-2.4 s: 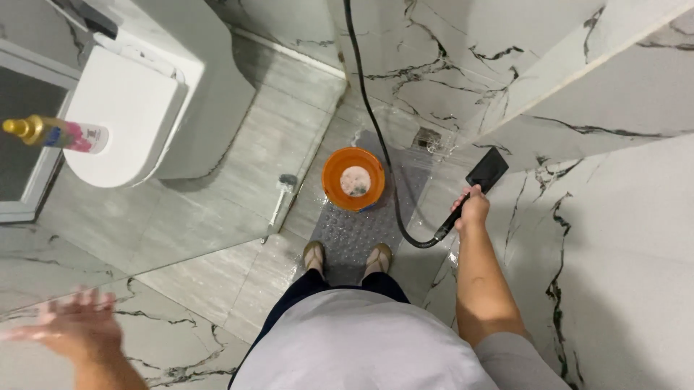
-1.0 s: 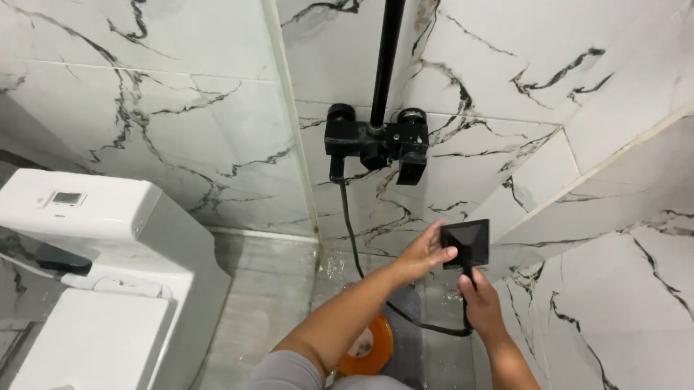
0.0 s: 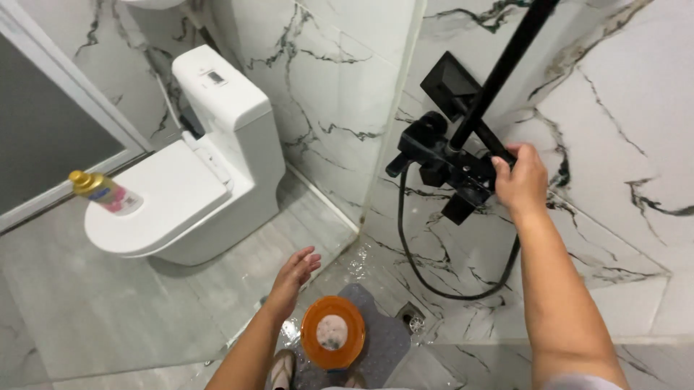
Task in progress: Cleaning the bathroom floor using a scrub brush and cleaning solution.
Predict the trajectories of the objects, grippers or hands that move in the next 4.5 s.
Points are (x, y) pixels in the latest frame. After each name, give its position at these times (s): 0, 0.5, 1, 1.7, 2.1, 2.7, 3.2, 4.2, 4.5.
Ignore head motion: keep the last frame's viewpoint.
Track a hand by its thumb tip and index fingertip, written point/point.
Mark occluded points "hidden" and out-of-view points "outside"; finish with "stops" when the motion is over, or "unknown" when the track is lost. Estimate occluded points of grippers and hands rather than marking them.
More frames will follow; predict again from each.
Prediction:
black handheld shower head: (460, 95) (432, 104) hidden hidden hidden hidden hidden hidden hidden
gold and pink cleaning solution bottle: (108, 195) (108, 195) (108, 195) (108, 195) (108, 195) (174, 231) (137, 290) outside outside
yellow bottle cap: (79, 179) (79, 179) (79, 179) (79, 179) (79, 179) hidden hidden outside outside
white long-handled scrub brush: (251, 303) (251, 303) (251, 303) (251, 303) (251, 303) (251, 303) (251, 303) (251, 303) (282, 321)
left hand: (308, 258)/(313, 249) (262, 307)/(265, 295) (170, 371)/(176, 357) outside outside outside outside/(70, 384) outside outside
right hand: (497, 158)/(511, 144) (484, 142)/(493, 134) (379, 200)/(381, 196) (81, 285)/(68, 264) (139, 225)/(126, 197) (175, 225)/(177, 214) (143, 290)/(145, 275) (207, 378)/(208, 361) (265, 354)/(269, 350)

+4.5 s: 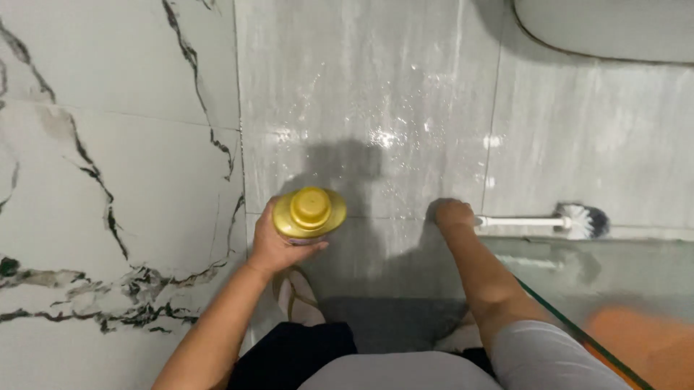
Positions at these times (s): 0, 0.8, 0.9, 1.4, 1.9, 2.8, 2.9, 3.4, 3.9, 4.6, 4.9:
gold and pink cleaning solution bottle: (308, 219) (315, 241) (312, 242) (315, 247) (283, 224) (266, 210) (267, 208) (264, 203) stops
yellow bottle cap: (310, 206) (366, 193) (368, 194) (379, 208) (399, 181) (384, 199) stops
white long-handled scrub brush: (523, 221) outside stops
left hand: (322, 244)/(287, 198) (322, 263)/(313, 205) (320, 264)/(314, 205) (318, 257)/(332, 213) (301, 238)/(292, 194) (291, 209)/(303, 209) (287, 207)/(302, 207) (296, 206)/(308, 206) (291, 205)/(305, 206) (298, 205)/(309, 203) (292, 203)/(307, 202)
right hand: (444, 217)/(448, 213) (386, 189)/(375, 174) (345, 218)/(363, 206) (352, 263)/(352, 216) (378, 251)/(395, 212) (367, 256)/(374, 219) stops

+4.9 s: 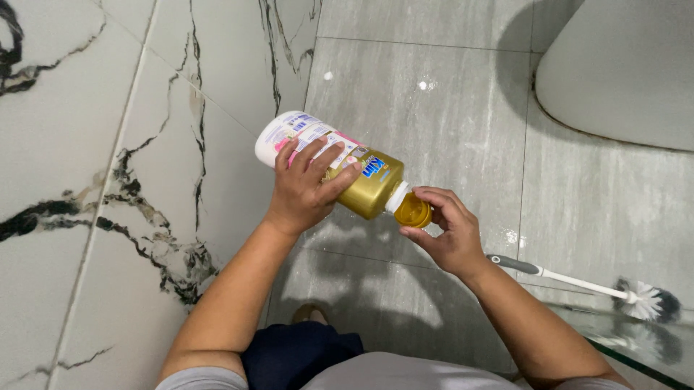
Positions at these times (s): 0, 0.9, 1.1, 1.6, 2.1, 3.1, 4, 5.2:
gold and pink cleaning solution bottle: (330, 163) (353, 184) (352, 189) (363, 193) (463, 173) hidden hidden hidden
yellow bottle cap: (413, 211) (421, 153) (395, 184) (413, 190) (500, 122) hidden hidden hidden
white long-handled scrub brush: (578, 283) (578, 283) (578, 283) (578, 283) (578, 283) (615, 299) (447, 183) (355, 156)
left hand: (343, 178)/(359, 170) (359, 210)/(352, 158) (357, 216)/(356, 165) (367, 218)/(369, 174) (417, 240)/(399, 143) (391, 202)/(390, 175) (298, 238)/(300, 214) (256, 288)/(262, 260)
right hand: (401, 230)/(413, 193) (413, 171)/(415, 136) (411, 198)/(386, 192) (402, 204)/(414, 178) (441, 216)/(451, 174) (538, 249)/(582, 270) (448, 220)/(453, 226) (406, 169)/(422, 173)

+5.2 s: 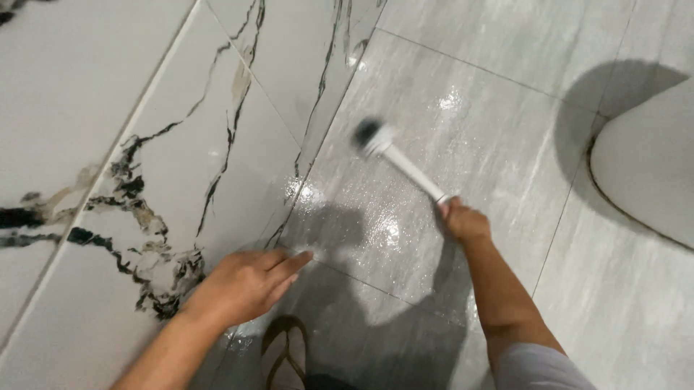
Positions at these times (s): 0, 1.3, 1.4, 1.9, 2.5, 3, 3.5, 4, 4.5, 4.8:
white long-handled scrub brush: (410, 170) (452, 141) (555, 145) (470, 160) (417, 268) (492, 221) (516, 222) (421, 176) (364, 221) (541, 133)
left hand: (290, 280)/(305, 253) (284, 266)/(309, 241) (285, 263)/(309, 242) (278, 277)/(301, 252) (283, 274)/(301, 255) (287, 273)/(306, 253) (286, 273)/(310, 252) (292, 277)/(312, 258) stops
right hand: (446, 196)/(456, 204) (473, 179)/(487, 187) (498, 177)/(496, 194) (459, 203)/(462, 215) (454, 280)/(471, 274) (489, 258)/(496, 265) (475, 232)/(483, 243) (432, 217)/(441, 217) (419, 216)/(436, 219) (520, 156)/(524, 165)

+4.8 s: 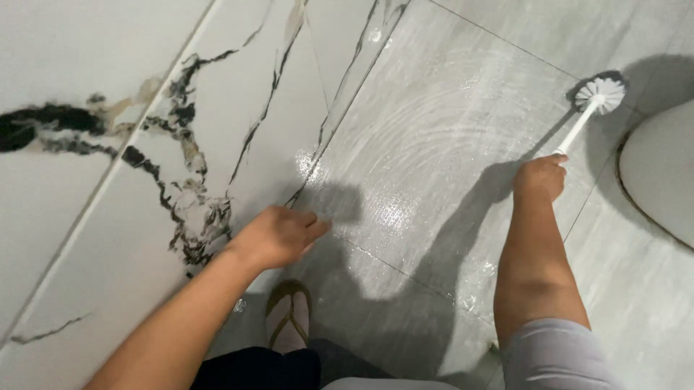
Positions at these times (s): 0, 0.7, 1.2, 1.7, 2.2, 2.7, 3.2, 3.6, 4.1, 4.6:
white long-handled scrub brush: (575, 131) (487, 100) (549, 114) (448, 69) (490, 104) (413, 141) (460, 99) (520, 94) (436, 146) (361, 231)
left hand: (310, 243)/(326, 226) (311, 241)/(328, 227) (311, 240)/(329, 224) (313, 242)/(331, 228) (314, 252)/(330, 238) (308, 241)/(332, 234) (310, 245)/(327, 230) (308, 239)/(320, 228) (307, 226)/(321, 217) (293, 212)/(318, 207)
right hand: (543, 157)/(545, 168) (500, 149)/(509, 136) (497, 136)/(515, 129) (473, 110)/(482, 89) (482, 152)/(493, 157) (448, 187)/(461, 189) (470, 149)/(479, 158) (489, 123)/(480, 140) (438, 204)/(451, 209) (406, 254)/(421, 257)

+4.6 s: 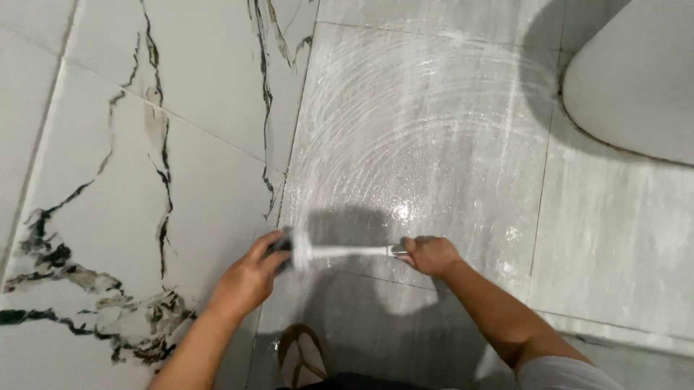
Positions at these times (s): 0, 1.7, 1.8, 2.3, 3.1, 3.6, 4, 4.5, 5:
white long-handled scrub brush: (347, 251) (363, 220) (391, 184) (499, 93) (347, 185) (465, 246) (490, 238) (482, 142) (459, 171)
left hand: (266, 272)/(287, 256) (288, 280)/(301, 267) (288, 277)/(301, 264) (290, 272)/(302, 258) (382, 231)/(376, 235) (416, 226)/(409, 221) (456, 200)/(441, 192) (456, 189)/(442, 188) (415, 187)/(400, 187)
right hand: (397, 256)/(414, 251) (422, 210)/(438, 216) (436, 212)/(452, 211) (460, 134)/(470, 149) (370, 246)/(370, 244) (509, 264)/(504, 252) (609, 265)/(604, 256) (634, 261)/(629, 254) (634, 264)/(631, 257)

